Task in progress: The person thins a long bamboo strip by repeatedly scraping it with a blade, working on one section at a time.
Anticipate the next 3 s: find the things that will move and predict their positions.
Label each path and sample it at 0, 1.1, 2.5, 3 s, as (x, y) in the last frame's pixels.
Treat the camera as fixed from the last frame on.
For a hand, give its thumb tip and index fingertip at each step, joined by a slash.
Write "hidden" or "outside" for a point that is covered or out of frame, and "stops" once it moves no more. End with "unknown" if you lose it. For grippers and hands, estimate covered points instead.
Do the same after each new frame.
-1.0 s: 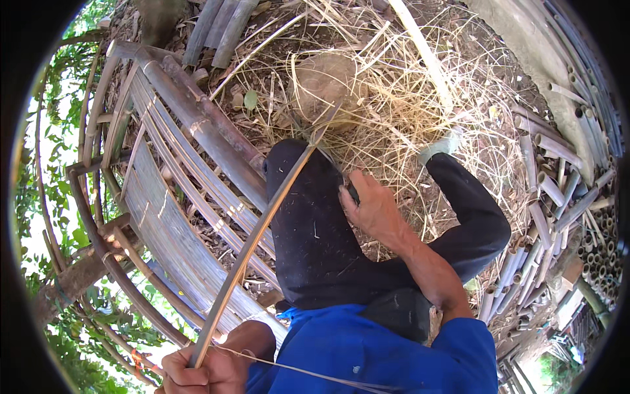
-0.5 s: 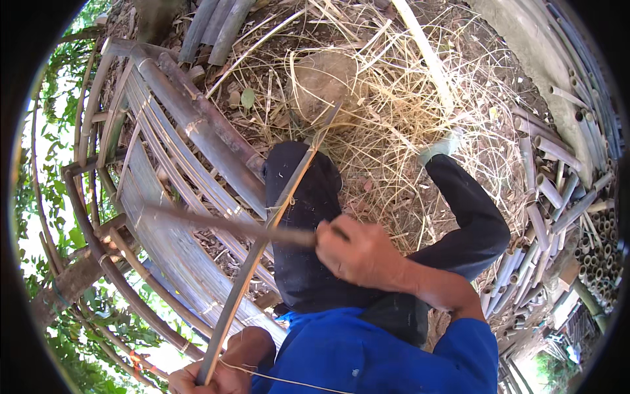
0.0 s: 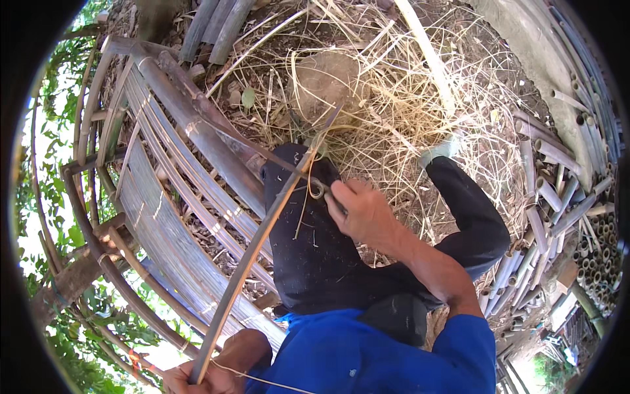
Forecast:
long bamboo strip: (263, 231) (262, 218) outside outside
long knife with dark handle: (281, 163) (282, 191) outside outside
left hand: outside outside (138, 43)/(139, 13) (117, 137)/(87, 35)
right hand: (332, 201)/(337, 196) (329, 201)/(334, 194) (283, 73)/(316, 64) (283, 81)/(316, 68)

